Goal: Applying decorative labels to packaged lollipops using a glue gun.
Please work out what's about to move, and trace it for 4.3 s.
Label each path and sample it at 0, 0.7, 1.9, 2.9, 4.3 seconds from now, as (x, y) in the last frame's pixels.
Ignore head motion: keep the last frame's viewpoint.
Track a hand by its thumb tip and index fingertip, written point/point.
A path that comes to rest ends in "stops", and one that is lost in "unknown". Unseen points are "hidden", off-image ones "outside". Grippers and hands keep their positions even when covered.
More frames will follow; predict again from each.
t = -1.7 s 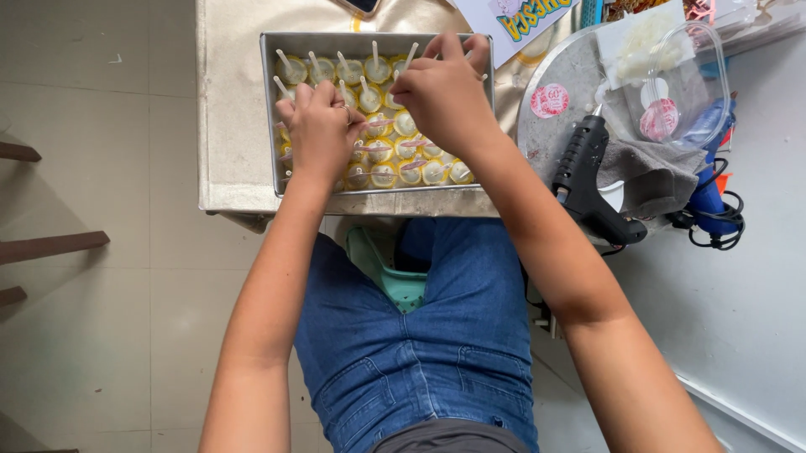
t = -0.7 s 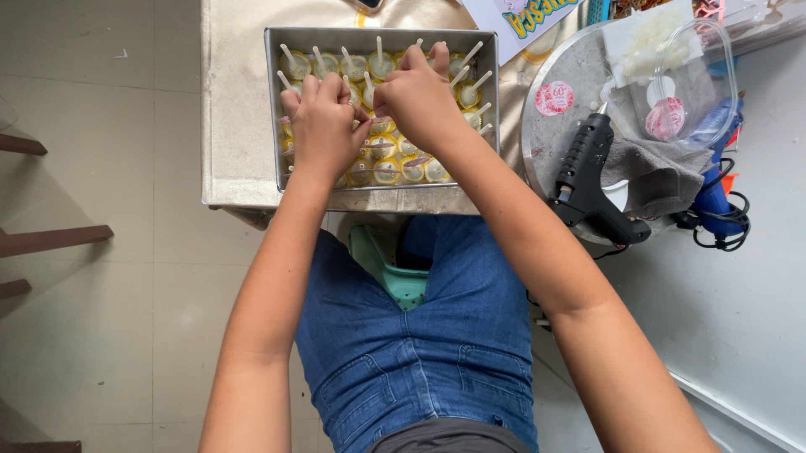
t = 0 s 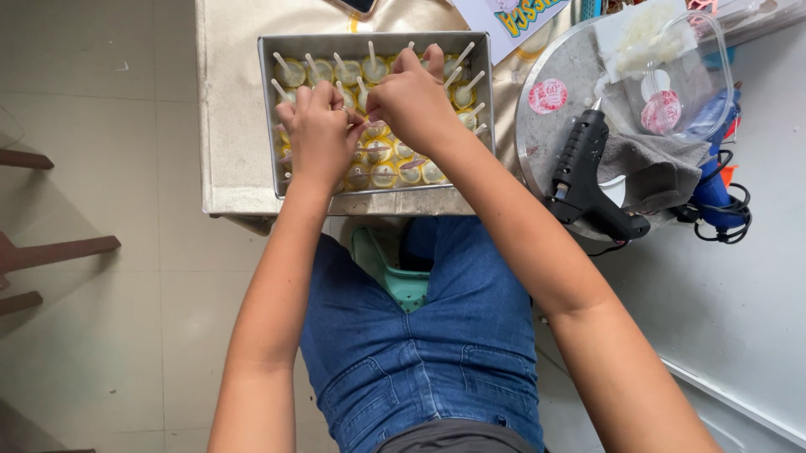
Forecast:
black hot glue gun: (583, 179) (583, 179) (583, 179) (583, 179) (659, 171)
round pink paper label: (548, 96) (548, 96) (551, 85) (553, 237) (542, 144)
left hand: (364, 128)/(354, 127) (298, 75)/(301, 62) (552, 83)/(547, 68) (542, 241)/(541, 233) (525, 140)/(530, 125)
right hand: (377, 117)/(381, 115) (732, 248)/(742, 232) (632, 256)/(647, 229) (551, 251)/(551, 245) (628, 218)/(661, 185)

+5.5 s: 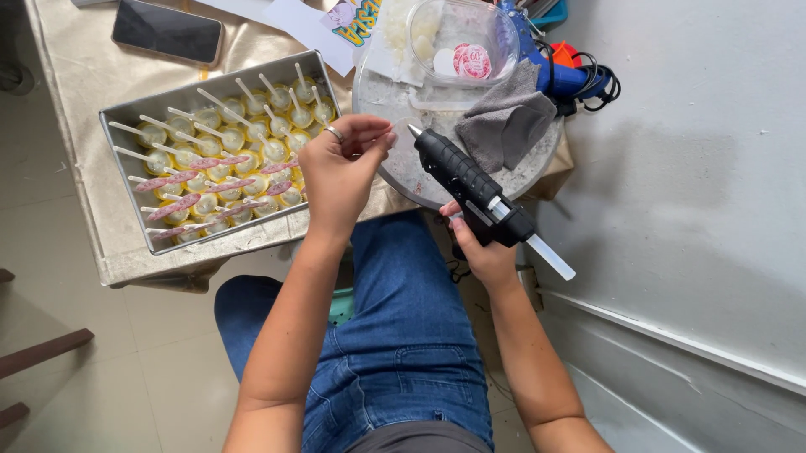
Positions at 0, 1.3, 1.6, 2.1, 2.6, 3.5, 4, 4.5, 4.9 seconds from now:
black hot glue gun: (471, 186) (463, 195) (472, 202) (459, 172) (438, 163) stops
round pink paper label: (403, 133) (399, 131) (381, 125) (342, 157) (320, 191) (382, 251) (316, 272) (248, 262) (213, 252)
left hand: (390, 133)/(386, 125) (384, 132)/(379, 124) (360, 127)/(351, 116) (319, 159)/(308, 147) (298, 191)/(288, 200) (363, 294)/(349, 290) (325, 299)/(316, 299) (263, 289)/(244, 282) (209, 271)/(199, 268)
right hand: (456, 219)/(453, 205) (452, 224)/(450, 219) (462, 225)/(464, 212) (504, 201)/(461, 149) (499, 173)/(510, 147) (398, 257)/(397, 260) (331, 281)/(338, 284) (259, 279)/(266, 279) (218, 262)/(217, 248)

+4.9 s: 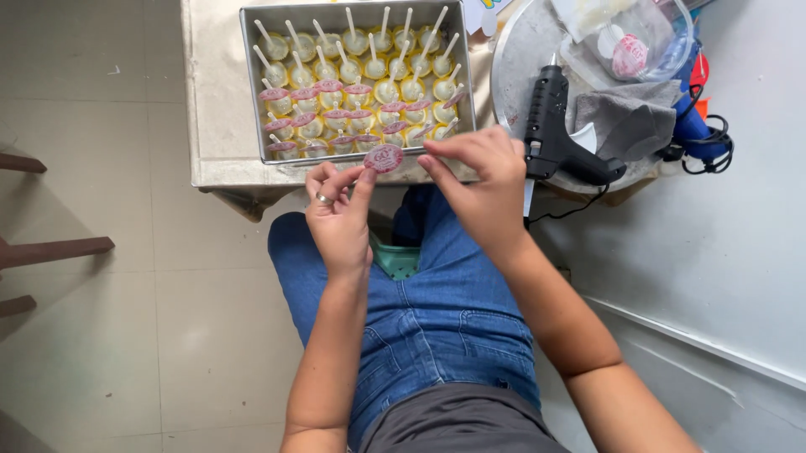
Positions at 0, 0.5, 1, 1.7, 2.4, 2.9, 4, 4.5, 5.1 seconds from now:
round pink paper label: (383, 159) (404, 148) (404, 111) (405, 70) (405, 63) (400, 70) (396, 73) (352, 83) (352, 83)
left hand: (374, 176)/(365, 170) (389, 159)/(379, 148) (367, 79)/(369, 43) (381, 60)/(382, 53) (391, 49)/(398, 44) (395, 55)/(387, 53) (392, 59)/(379, 60) (348, 56)/(369, 23) (267, 87)/(259, 69)
right hand: (421, 160)/(429, 145) (421, 137)/(425, 126) (431, 64)/(437, 60) (416, 66)/(421, 68) (417, 66)/(419, 65) (414, 60)/(418, 61) (408, 67)/(413, 64) (422, 59)/(423, 44) (496, 17)/(497, 9)

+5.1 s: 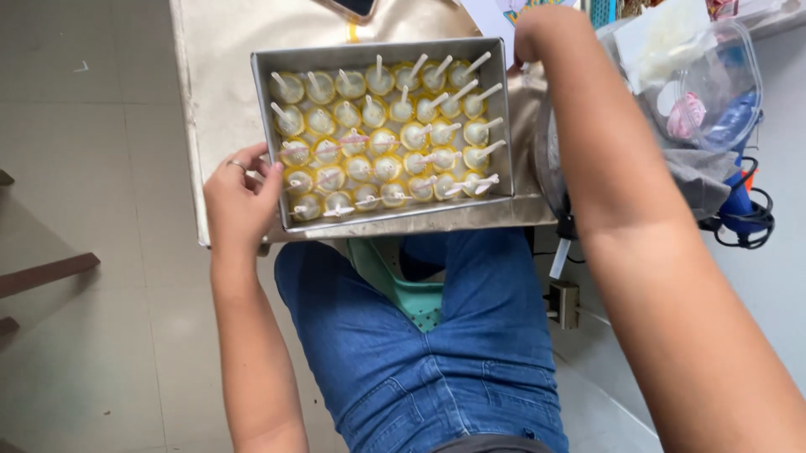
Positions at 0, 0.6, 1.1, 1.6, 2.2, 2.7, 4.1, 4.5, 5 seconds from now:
black hot glue gun: (567, 224) (567, 224) (567, 224) (567, 224) (567, 224) (593, 213) (614, 253) (615, 254) (606, 257)
metal pan of lollipops: (384, 135) (359, 131) (367, 157) stops
round pink paper label: hidden (526, 72) (531, 79) (617, 285) (531, 184) (552, 167) (606, 205) (607, 205) (613, 198)
left hand: (277, 166)/(267, 145) (256, 161)/(246, 145) (305, 194)/(295, 173) (599, 314)/(613, 274) (513, 188)/(509, 181) (532, 176)/(528, 171) (592, 208)/(587, 204) stops
right hand: (519, 65)/(519, 55) (525, 67)/(523, 59) (558, 83)/(546, 33) (619, 298)/(652, 277) (616, 265)/(637, 221) (625, 255)/(631, 216) (606, 288)/(608, 272) (609, 288)/(609, 278) (599, 292)/(598, 284)

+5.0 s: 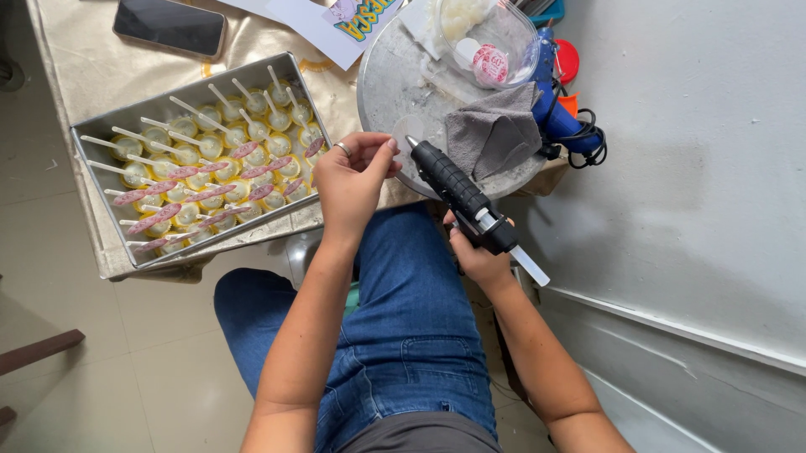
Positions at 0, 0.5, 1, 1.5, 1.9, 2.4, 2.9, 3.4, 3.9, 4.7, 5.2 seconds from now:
black hot glue gun: (461, 195) (455, 169) (450, 157) (439, 140) stops
round pink paper label: (409, 132) (367, 123) (363, 134) (409, 173) (408, 162) (379, 162) (307, 131) (276, 135) stops
left hand: (389, 143)/(391, 141) (349, 136)/(348, 132) (343, 142)/(343, 137) (386, 175)/(386, 167) (402, 194)/(397, 175) (366, 185)/(358, 175) (236, 153)/(214, 132) (250, 134)/(248, 133) (259, 131)/(252, 138) stops
right hand: (454, 228)/(447, 220) (466, 202)/(477, 173) (491, 196)/(474, 138) (433, 172)/(433, 162) (422, 174)/(422, 177) (409, 163)/(407, 150) (314, 137)/(319, 132) (280, 127)/(284, 128) (281, 127)/(283, 127) (281, 135)/(283, 126) (284, 129)/(289, 127)

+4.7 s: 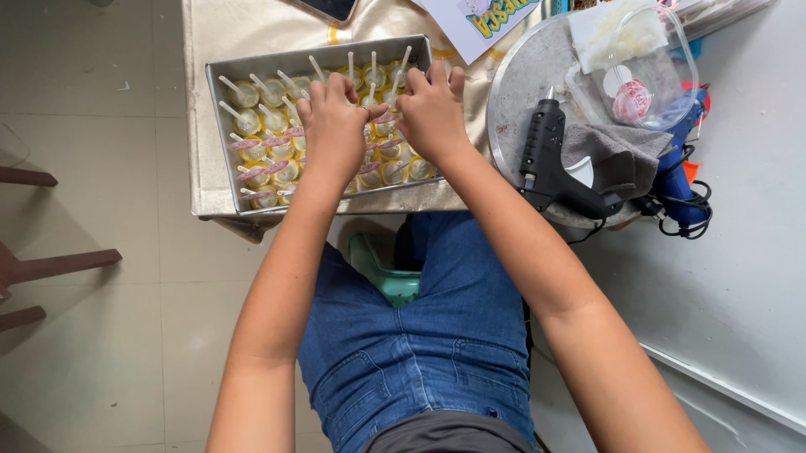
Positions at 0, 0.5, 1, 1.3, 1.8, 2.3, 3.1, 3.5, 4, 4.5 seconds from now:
stack of round pink labels: (632, 101) (632, 101) (632, 101) (632, 101) (628, 88) (636, 93) (631, 132) (596, 174) (577, 186) (698, 99)
round pink paper label: hidden hidden hidden hidden hidden hidden hidden hidden (581, 185) (518, 160)
left hand: (377, 117)/(377, 116) (379, 117)/(378, 116) (355, 122)/(382, 102) (349, 177)/(370, 137) (353, 247)/(368, 215) (382, 244)/(396, 214) (612, 180)/(624, 131) (600, 180)/(605, 147) (588, 185)/(595, 162) (504, 160)/(511, 149)
right hand: (397, 122)/(402, 114) (399, 117)/(405, 116) (424, 110)/(423, 83) (692, 86)/(676, 63) (637, 106)/(645, 80) (638, 107)/(646, 76) (668, 131)/(663, 107) (634, 175)/(616, 150) (613, 184)/(594, 160) (705, 95)/(712, 71)

